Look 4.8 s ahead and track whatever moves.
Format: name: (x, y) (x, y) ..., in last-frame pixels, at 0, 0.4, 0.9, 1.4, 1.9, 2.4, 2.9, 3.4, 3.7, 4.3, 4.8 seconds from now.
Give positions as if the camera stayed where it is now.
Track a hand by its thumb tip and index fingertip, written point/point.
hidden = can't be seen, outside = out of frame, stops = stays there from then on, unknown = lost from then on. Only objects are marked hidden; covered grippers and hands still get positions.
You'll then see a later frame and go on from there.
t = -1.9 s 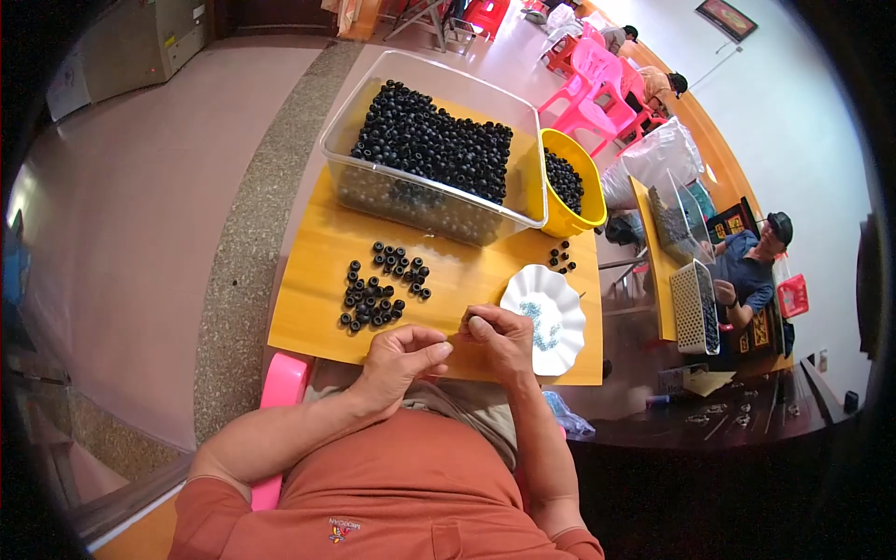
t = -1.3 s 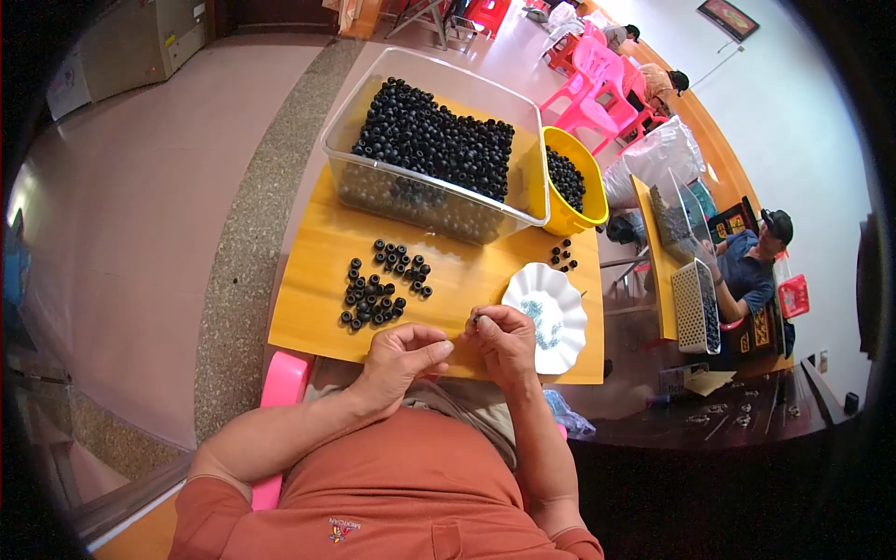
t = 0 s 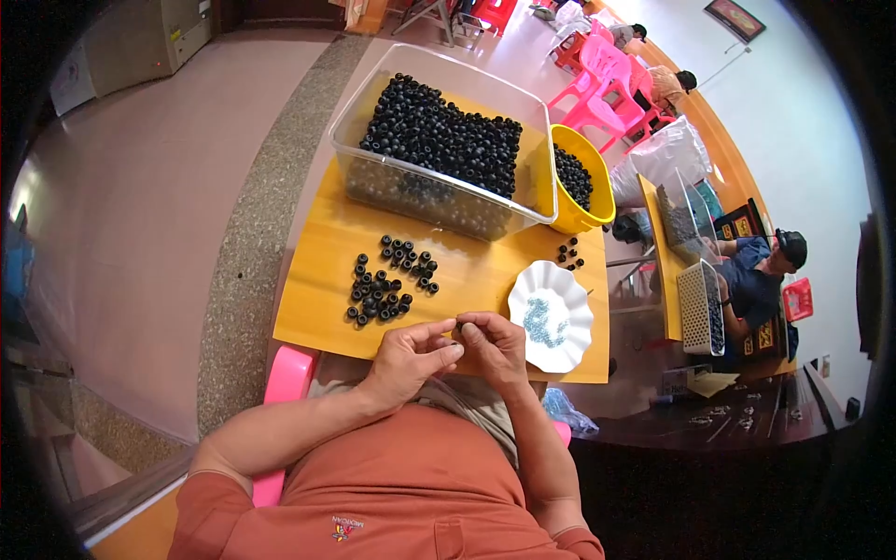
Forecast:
black plastic bead: (459, 326) (458, 329) (458, 332) (459, 332) (464, 343) (464, 344) (462, 346) (462, 353) (463, 355) (459, 344) (462, 346)
left hand: (455, 351)/(456, 324) (455, 351)/(454, 326) (456, 351)/(456, 329) (457, 352)/(458, 331) (456, 350)/(457, 341) (455, 349)/(460, 340) (454, 349)/(459, 341) (459, 356)/(456, 349) (460, 360)/(455, 351) (454, 350)/(449, 343) (455, 352)/(452, 343)
right hand: (467, 327)/(460, 319) (467, 326)/(460, 317) (464, 332)/(459, 324) (467, 331)/(463, 328) (474, 338)/(468, 341) (473, 336)/(468, 346) (473, 338)/(468, 346) (474, 344)/(471, 351) (473, 352)/(471, 356) (468, 345)/(466, 343) (465, 363)/(466, 336)

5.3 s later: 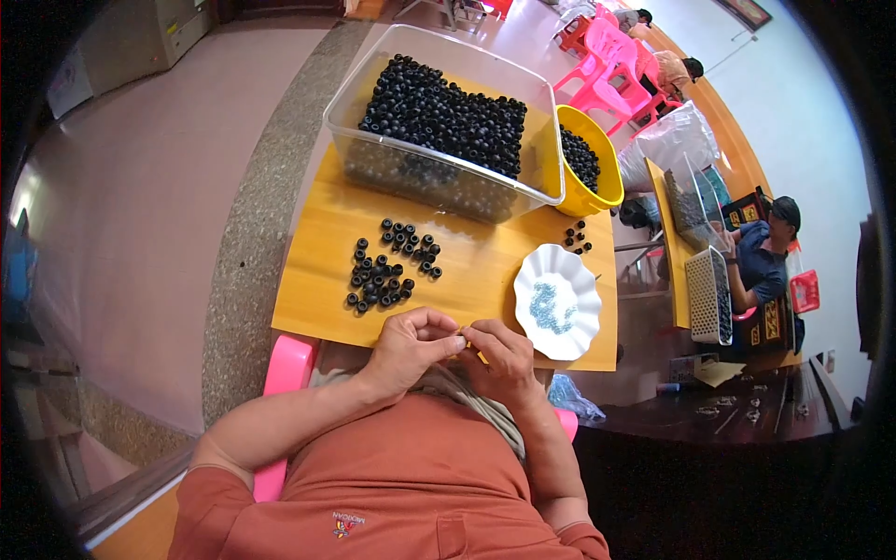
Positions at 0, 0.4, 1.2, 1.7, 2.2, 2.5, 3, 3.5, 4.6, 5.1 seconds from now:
right hand: (465, 346)/(469, 329) (461, 342)/(469, 322) (628, 210)/(642, 199) (615, 195)/(619, 189) (538, 266)/(541, 260) (492, 280)/(495, 269) (445, 283)/(448, 267) (449, 281)/(455, 269) (453, 344)/(460, 331) (456, 341)/(460, 331)

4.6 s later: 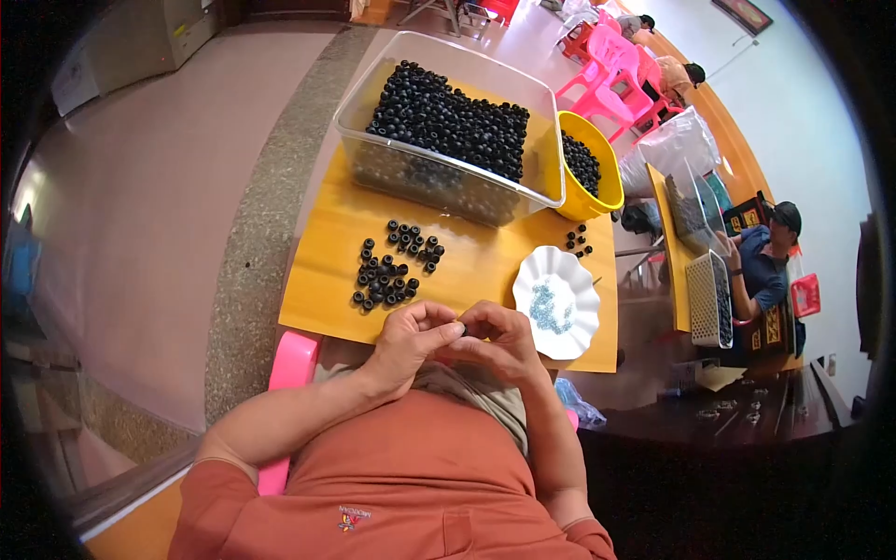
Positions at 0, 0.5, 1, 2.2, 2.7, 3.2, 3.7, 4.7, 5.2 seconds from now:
left hand: (456, 326)/(456, 316) (457, 325)/(458, 317) (455, 320)/(453, 314) (458, 332)/(460, 325) (459, 330)/(459, 325) (460, 332)/(459, 325) (459, 333)/(459, 325) (461, 329)/(461, 323) (566, 478)/(574, 468)
right hand: (456, 343)/(464, 330) (460, 340)/(463, 330) (474, 330)/(479, 320) (552, 276)/(552, 276) (553, 286)/(554, 284) (557, 286)/(560, 284) (563, 291)/(564, 292) (567, 301)/(567, 294) (536, 222)/(536, 214)

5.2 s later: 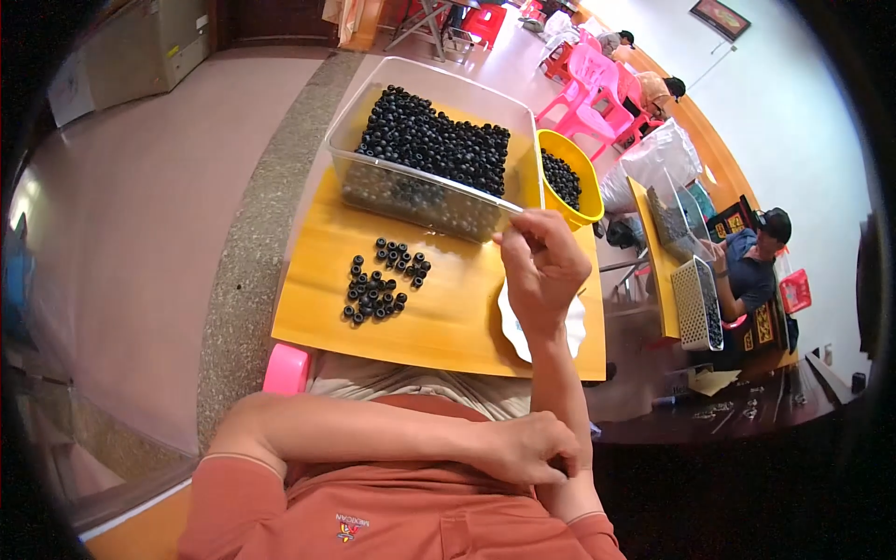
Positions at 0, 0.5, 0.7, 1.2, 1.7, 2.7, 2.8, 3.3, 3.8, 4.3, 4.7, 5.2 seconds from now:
black plastic bead: hidden hidden (503, 323) (478, 321) (488, 341) (485, 343) (484, 340) hidden hidden hidden hidden hidden
left hand: (561, 480)/(569, 471) (528, 368)/(530, 354) (500, 329)/(503, 321) (470, 313)/(473, 313) (481, 335)/(479, 333) (478, 339)/(470, 338) (474, 335)/(467, 332) (476, 340)/(474, 335) (457, 343)/(461, 337) (454, 341)/(457, 337) stops
right hand: (516, 231)/(515, 223) (556, 203)/(556, 190) (569, 266)/(569, 256) (517, 321)/(517, 313) (496, 338)/(496, 329) (486, 348)/(483, 342) (482, 353)/(480, 341) (476, 352)/(486, 339) (494, 336)/(493, 323) (544, 309)/(544, 304) (475, 314)/(475, 305) (449, 304)/(449, 293)

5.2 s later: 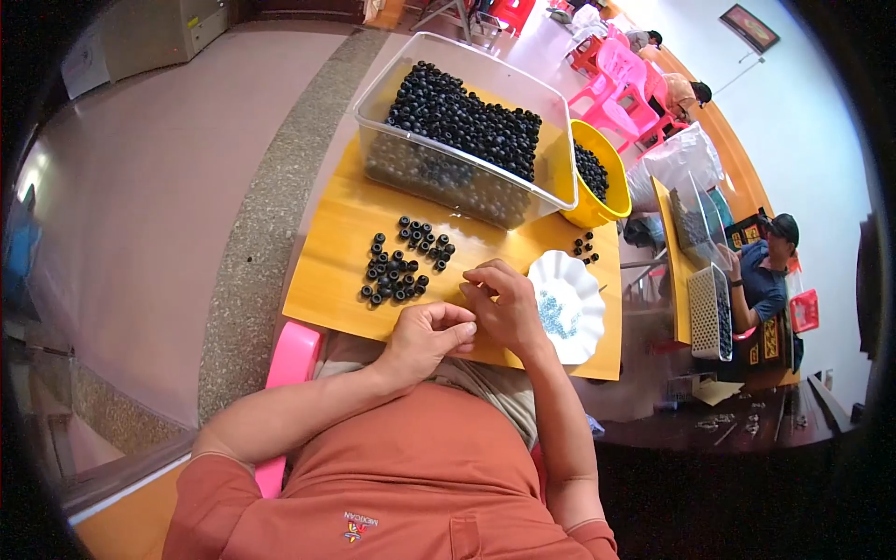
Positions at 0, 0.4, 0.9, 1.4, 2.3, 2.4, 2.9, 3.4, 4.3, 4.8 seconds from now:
black plastic bead: (440, 265) (440, 265) (440, 265) (440, 265) (440, 265) (440, 265) (440, 265) (440, 265) (455, 274) (457, 272)
left hand: (470, 327)/(473, 320) (472, 328)/(474, 319) (473, 329)/(474, 322) (475, 329)/(475, 322) (476, 330)/(477, 323) (478, 332)/(479, 325) (483, 351)/(486, 348) stops
right hand: (471, 290)/(472, 278) (479, 295)/(480, 285) (471, 280)/(472, 270) (445, 259)/(445, 245) (443, 268)/(444, 252) (449, 272)/(450, 256) (456, 295)/(447, 278) (460, 278)/(461, 262) (460, 281)/(466, 268) (455, 264)/(459, 247)

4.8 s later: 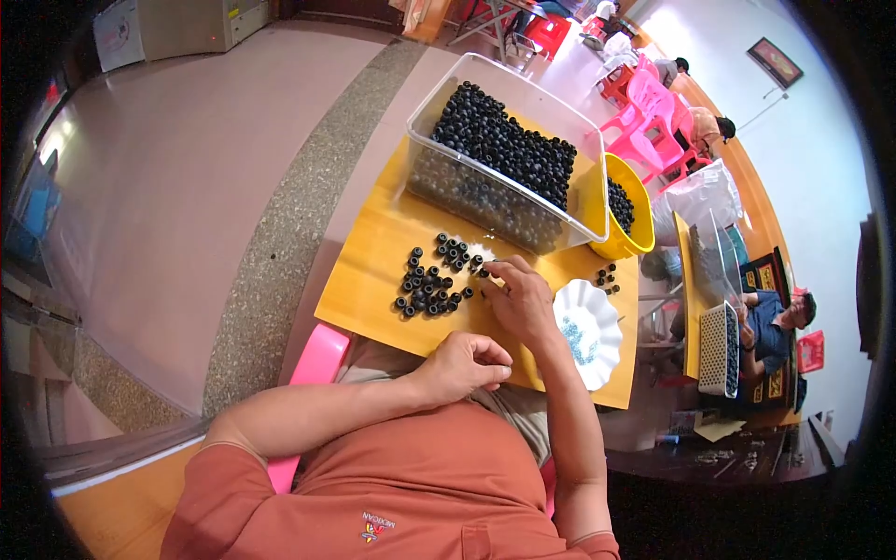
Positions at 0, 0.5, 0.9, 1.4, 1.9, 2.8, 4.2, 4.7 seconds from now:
black plastic bead: hidden hidden hidden (482, 273) (512, 308) (509, 346) stops
left hand: (508, 370)/(508, 365) (507, 370)/(506, 365) (508, 368)/(507, 363) (507, 367)/(508, 363) (502, 363)/(504, 359) (500, 351)/(503, 346) (499, 344)/(500, 338) (502, 350)/(508, 343)
right hand: (486, 284)/(491, 268) (478, 277)/(478, 269) (480, 277)/(474, 268) (490, 281)/(489, 270) (510, 315)/(514, 308) (511, 355)/(511, 347) (509, 346)/(508, 340) (518, 347)/(514, 346)

